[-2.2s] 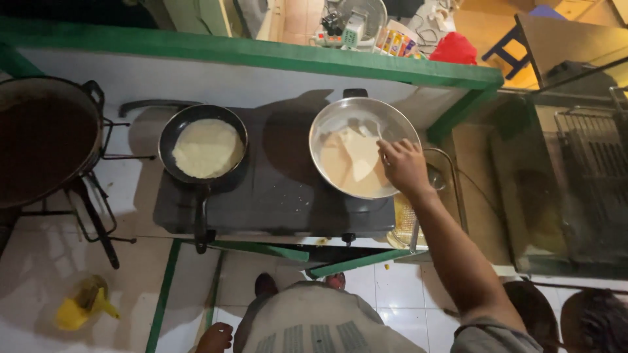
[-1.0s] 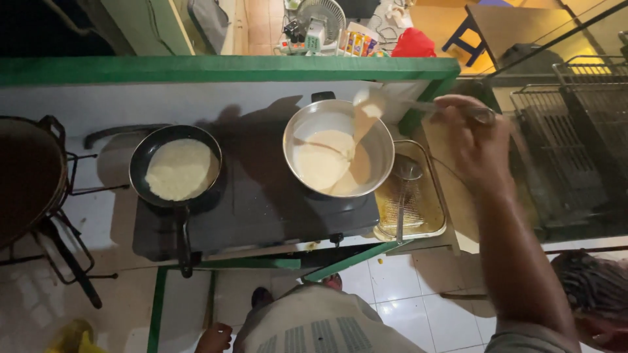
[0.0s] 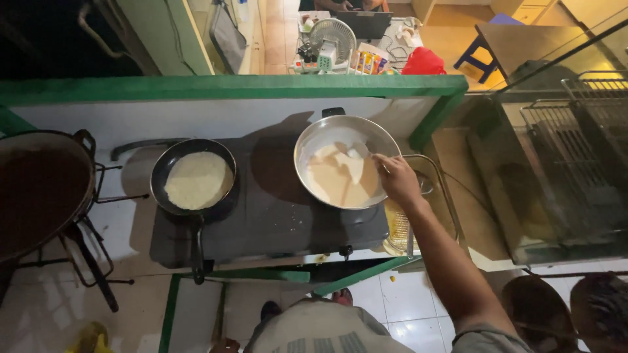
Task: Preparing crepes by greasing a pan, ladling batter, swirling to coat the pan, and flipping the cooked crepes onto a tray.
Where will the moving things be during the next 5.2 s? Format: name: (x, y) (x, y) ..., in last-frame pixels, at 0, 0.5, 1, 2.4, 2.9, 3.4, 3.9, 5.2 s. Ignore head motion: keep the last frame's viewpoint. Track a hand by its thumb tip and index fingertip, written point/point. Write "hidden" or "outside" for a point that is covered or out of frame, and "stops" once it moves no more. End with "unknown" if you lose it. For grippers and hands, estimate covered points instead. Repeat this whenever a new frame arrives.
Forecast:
metal ladle: (371, 156) (358, 190) (349, 201) hidden hidden hidden hidden hidden
left hand: (239, 341)/(240, 344) outside outside outside outside outside outside outside
right hand: (377, 163)/(373, 154) (368, 197)/(368, 193) (366, 255)/(365, 263) outside outside outside outside outside

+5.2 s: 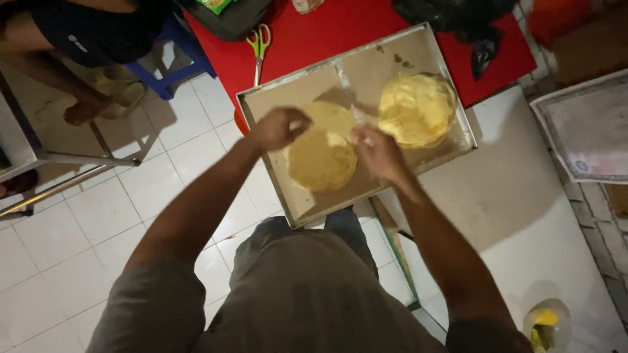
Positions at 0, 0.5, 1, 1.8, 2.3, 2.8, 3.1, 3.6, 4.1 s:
wrinkled yellow crepe: (325, 140) (318, 153) (319, 152) (323, 149) (325, 151) (323, 153) (318, 148) stops
left hand: (304, 132)/(310, 126) (286, 194)/(290, 181) (297, 149)/(294, 143) (302, 145)/(304, 136) (312, 133)/(316, 122) (311, 128)/(314, 121) (318, 159)/(320, 130) (316, 161)/(319, 131) (316, 185)/(321, 140)
right hand: (354, 144)/(351, 139) (328, 215)/(330, 213) (340, 155)/(346, 150) (346, 145)/(348, 140) (346, 144)/(348, 140) (340, 147)/(343, 133) (314, 175)/(328, 134) (314, 179)/(331, 134) (317, 187)/(344, 138)

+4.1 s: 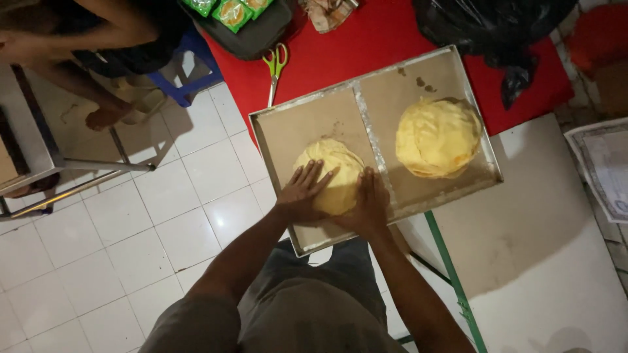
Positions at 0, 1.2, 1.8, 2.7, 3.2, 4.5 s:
left hand: (328, 219)/(335, 173) (320, 222)/(323, 186) (267, 243)/(262, 214) (284, 281)/(285, 269) outside outside
right hand: (329, 221)/(360, 172) (349, 226)/(367, 188) (372, 247)/(382, 221) outside outside outside

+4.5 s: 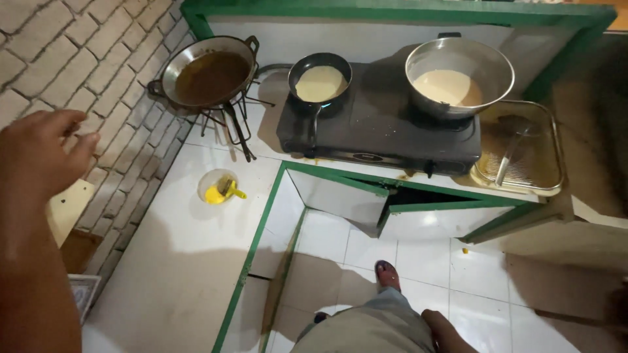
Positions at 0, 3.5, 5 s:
black frying pan: (320, 83) (316, 83) (264, 178)
pale thin crepe: (320, 84) (315, 78) (256, 194)
right hand: (428, 331)/(428, 339) (304, 121)/(298, 128) (294, 212)/(301, 213)

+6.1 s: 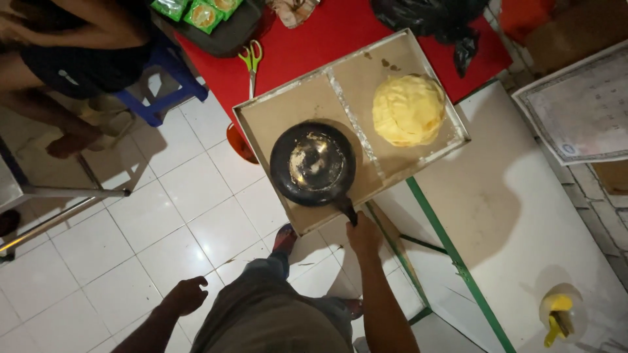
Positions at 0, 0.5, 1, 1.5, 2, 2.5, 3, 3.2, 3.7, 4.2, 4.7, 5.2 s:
black frying pan: (314, 165) (392, 128) (465, 251) (468, 277) (527, 328) outside outside outside outside outside (551, 322) (487, 285)
yellow pastry brush: (556, 327) (556, 327) (556, 327) (556, 327) (615, 345) outside outside outside outside outside outside (557, 328)
pale thin crepe: (365, 159) (324, 162) stops
left hand: (207, 293)/(208, 287) (273, 274)/(277, 260) (427, 306)/(420, 307) (426, 336)/(420, 322) outside outside/(496, 352) outside/(519, 341) outside/(521, 342) outside outside outside (435, 318)/(420, 308)
right hand: (348, 223)/(355, 226) (380, 214)/(382, 211) (424, 311)/(411, 318) (540, 350)/outside outside outside outside outside outside outside outside (542, 338)/(546, 336)

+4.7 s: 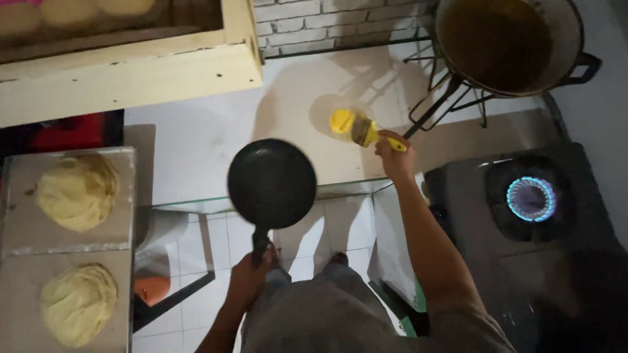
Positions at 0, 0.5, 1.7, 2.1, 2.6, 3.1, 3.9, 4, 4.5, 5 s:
black frying pan: (272, 185) (245, 208) (472, 259) (472, 252) (498, 270) (513, 294) (514, 305) (515, 305) (536, 303) (533, 290)
yellow pastry brush: (373, 134) (355, 140) stops
left hand: (274, 254)/(270, 263) (229, 283)/(225, 286) (397, 328)/(390, 315) (398, 316)/(394, 303) (420, 334)/(415, 321) (429, 350)/(424, 335) outside/(425, 345) outside/(426, 345) outside/(446, 348) outside/(451, 348)
right hand: (379, 139)/(375, 132) (351, 161)/(354, 154) outside outside outside outside outside outside outside outside

